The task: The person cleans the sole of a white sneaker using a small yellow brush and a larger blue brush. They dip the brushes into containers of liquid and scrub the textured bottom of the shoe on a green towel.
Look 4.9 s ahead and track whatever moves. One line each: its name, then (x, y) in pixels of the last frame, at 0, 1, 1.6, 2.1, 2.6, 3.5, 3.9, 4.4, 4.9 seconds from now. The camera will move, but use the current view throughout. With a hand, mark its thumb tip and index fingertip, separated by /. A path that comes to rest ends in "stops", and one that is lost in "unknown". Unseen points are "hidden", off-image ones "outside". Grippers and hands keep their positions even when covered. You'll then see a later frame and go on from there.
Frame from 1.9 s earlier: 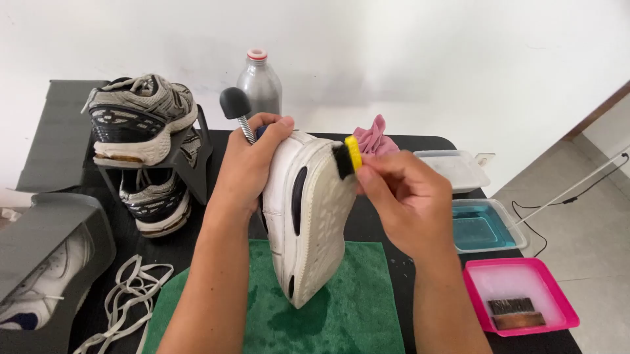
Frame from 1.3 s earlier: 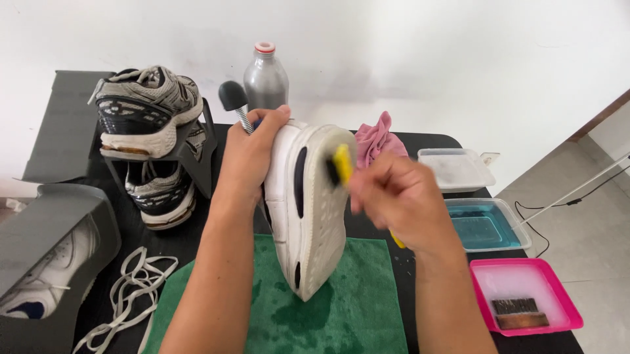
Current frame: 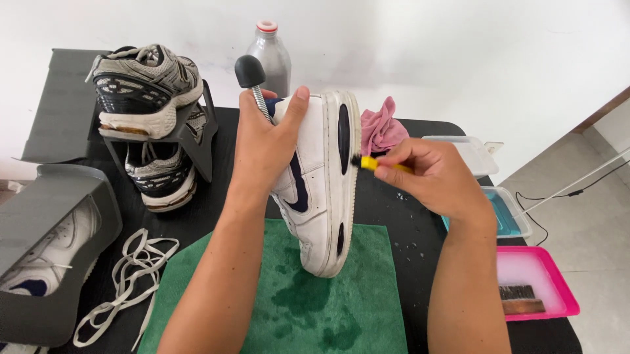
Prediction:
white sneaker with shoe tree: (317, 182) (322, 183) (326, 184) (324, 185) (324, 187) (331, 187) (335, 188) (331, 187) (327, 190)
small yellow brush: (378, 165) (381, 157) (390, 118) (385, 135) (385, 126) (399, 131) (402, 123) (396, 126) (395, 126)
left hand: (302, 88)/(272, 99) (309, 94)/(279, 101) (315, 96)/(287, 104) (316, 97)/(291, 101) (305, 101)/(287, 103) (312, 104)/(296, 102) (348, 117)/(301, 105) (347, 129)/(292, 97) (341, 138)/(299, 101)
right hand: (376, 173)/(382, 169) (381, 163)/(389, 162) (393, 128)/(399, 127) (388, 130)/(391, 142) (387, 127)/(391, 140) (399, 135)/(406, 147) (402, 129)/(405, 138) (399, 132)/(401, 142) (397, 134)/(398, 142)

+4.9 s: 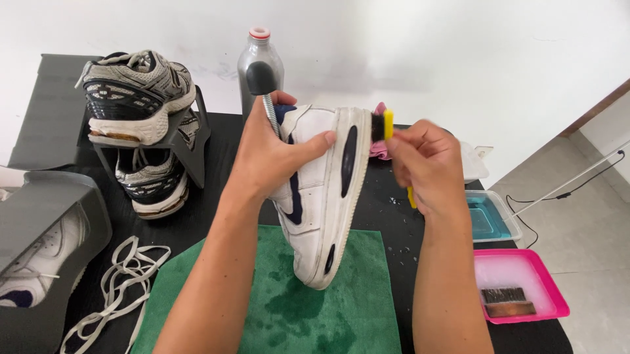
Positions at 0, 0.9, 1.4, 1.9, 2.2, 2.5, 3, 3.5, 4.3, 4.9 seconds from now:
white sneaker with shoe tree: (321, 195) (323, 198) (323, 194) (323, 205) (315, 207) (315, 213) (303, 208) (305, 204) (309, 203) (314, 207)
small yellow brush: (388, 131) (381, 160) (373, 142) (381, 168) (344, 220) (317, 242) (307, 232) (309, 212) (324, 219) (360, 175)
left hand: (335, 142)/(293, 106) (332, 114)/(329, 113) (308, 104)/(317, 113) (322, 124)/(346, 111) (307, 132)/(329, 127) (291, 131)/(348, 142) (264, 109)/(328, 123) (264, 104)/(326, 123) (277, 108)/(329, 125) (293, 119)/(339, 130)
right hand: (390, 138)/(391, 146) (387, 170)/(396, 169) (378, 156)/(386, 155) (384, 177)/(391, 172) (352, 227)/(356, 228) (330, 243)/(354, 262) (317, 233)/(348, 254) (317, 219)/(326, 233) (334, 237)/(329, 220) (366, 185)/(375, 185)

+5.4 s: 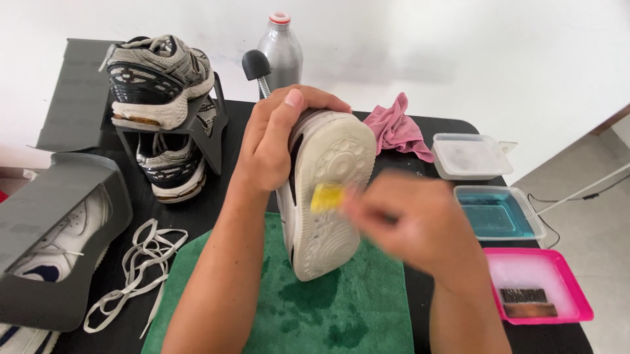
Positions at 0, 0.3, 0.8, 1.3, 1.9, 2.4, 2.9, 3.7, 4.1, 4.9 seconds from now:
small yellow brush: (333, 198) (350, 175) (351, 196) (339, 196) (354, 198) (361, 193) (351, 191) (330, 196) (327, 210) (383, 162)
left hand: (295, 94)/(344, 112) (298, 92)/(344, 109) (296, 96)/(343, 114) (296, 95)/(343, 111) (307, 102)/(354, 119) (293, 100)/(346, 118) (284, 101)/(336, 116) (288, 99)/(342, 120) (280, 95)/(346, 124) (302, 105)/(371, 129)
right hand: (343, 203)/(370, 227) (358, 189)/(369, 200) (357, 208)/(361, 211) (346, 205)/(352, 216) (361, 206)/(378, 219) (369, 208)/(369, 207) (359, 207)/(373, 218) (340, 212)/(343, 225) (338, 217)/(342, 218) (385, 174)/(398, 188)

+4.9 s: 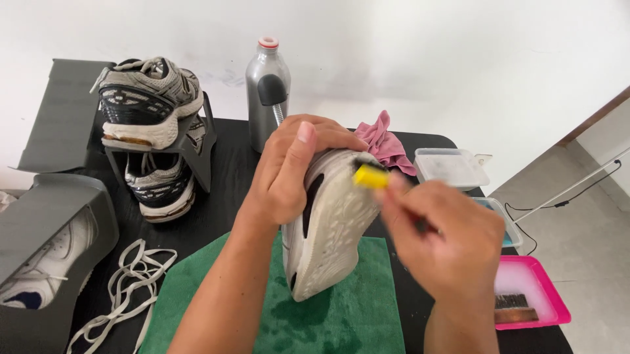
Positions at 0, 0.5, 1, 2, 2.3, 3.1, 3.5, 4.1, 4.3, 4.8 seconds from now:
white sneaker with shoe tree: (326, 221) (329, 220) (332, 222) (330, 224) (331, 227) (338, 228) (326, 228) (332, 229) (335, 230) (320, 222)
small yellow brush: (376, 179) (348, 206) (400, 176) (360, 206) (349, 216) (386, 178) (347, 219) (425, 191) (383, 193) (400, 212)
left hand: (303, 129)/(364, 149) (302, 126)/(361, 151) (314, 135)/(372, 155) (313, 128)/(368, 155) (309, 126)/(362, 154) (314, 135)/(371, 159) (314, 133)/(365, 160) (296, 131)/(358, 157) (306, 132)/(363, 156) (267, 116)/(336, 147)
right hand: (378, 190)/(391, 203) (359, 207)/(379, 239) (415, 168)/(407, 188) (397, 220)/(359, 218) (382, 225)/(349, 223) (407, 179)/(390, 187) (369, 227)/(336, 225) (425, 199)/(416, 178) (398, 201)/(394, 198) (398, 224)/(394, 208)

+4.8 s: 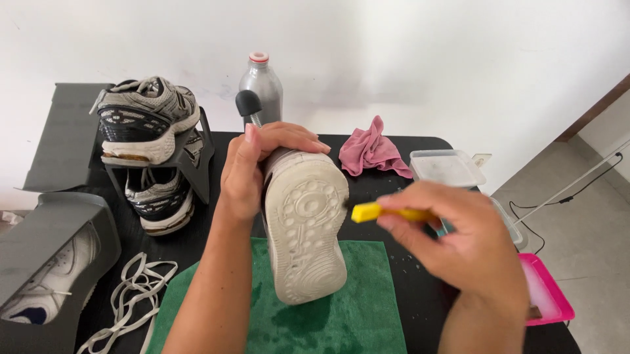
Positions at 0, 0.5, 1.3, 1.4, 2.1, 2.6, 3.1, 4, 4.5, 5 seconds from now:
white sneaker with shoe tree: (306, 224) (299, 221) (301, 218) (300, 217) (305, 220) (307, 219) (308, 220) (317, 220) (320, 221) (322, 223)
small yellow brush: (384, 211) (351, 243) (355, 227) (353, 199) (363, 228) (373, 202) (369, 205) (460, 170) (448, 176) (458, 183)
left hand: (248, 126)/(320, 152) (233, 121)/(309, 146) (240, 122)/(307, 143) (238, 121)/(305, 143) (246, 124)/(312, 147) (244, 125)/(312, 147) (251, 125)/(316, 146) (260, 132)/(320, 149) (265, 135)/(321, 154) (267, 135)/(324, 154)
right hand: (383, 223)/(378, 208) (351, 252)/(347, 249) (352, 233)/(364, 244) (356, 208)/(364, 218) (362, 233)/(375, 244) (376, 210)/(380, 209) (373, 213)/(377, 213) (471, 179)/(471, 167) (453, 184)/(454, 179) (469, 196)/(468, 190)

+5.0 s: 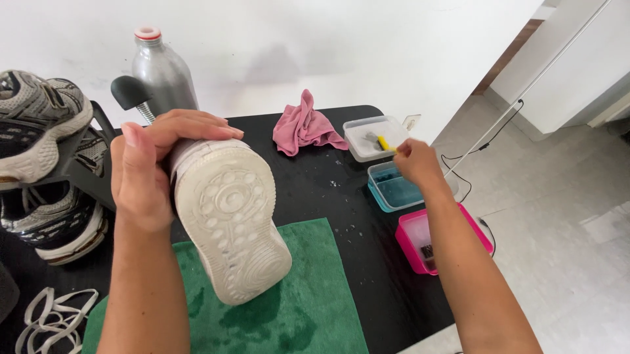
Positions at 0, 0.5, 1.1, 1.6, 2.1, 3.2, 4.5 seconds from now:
white sneaker with shoe tree: (229, 219) (225, 223) (221, 222) (208, 213) (202, 210) (204, 206) (207, 213)
small yellow brush: (388, 147) (396, 139) (393, 131) (304, 161) (252, 269) (279, 276) (280, 277)
left hand: (123, 129)/(225, 140) (121, 128)/(226, 139) (121, 125)/(227, 139) (100, 107)/(203, 127) (101, 112)/(204, 127) (116, 127)/(207, 127) (106, 129)/(207, 130)
right hand: (399, 158)/(397, 152) (404, 153)/(405, 149) (402, 145)/(405, 133) (331, 166)/(313, 156) (255, 271)/(246, 269) (283, 277)/(306, 282) (286, 280)/(294, 281)

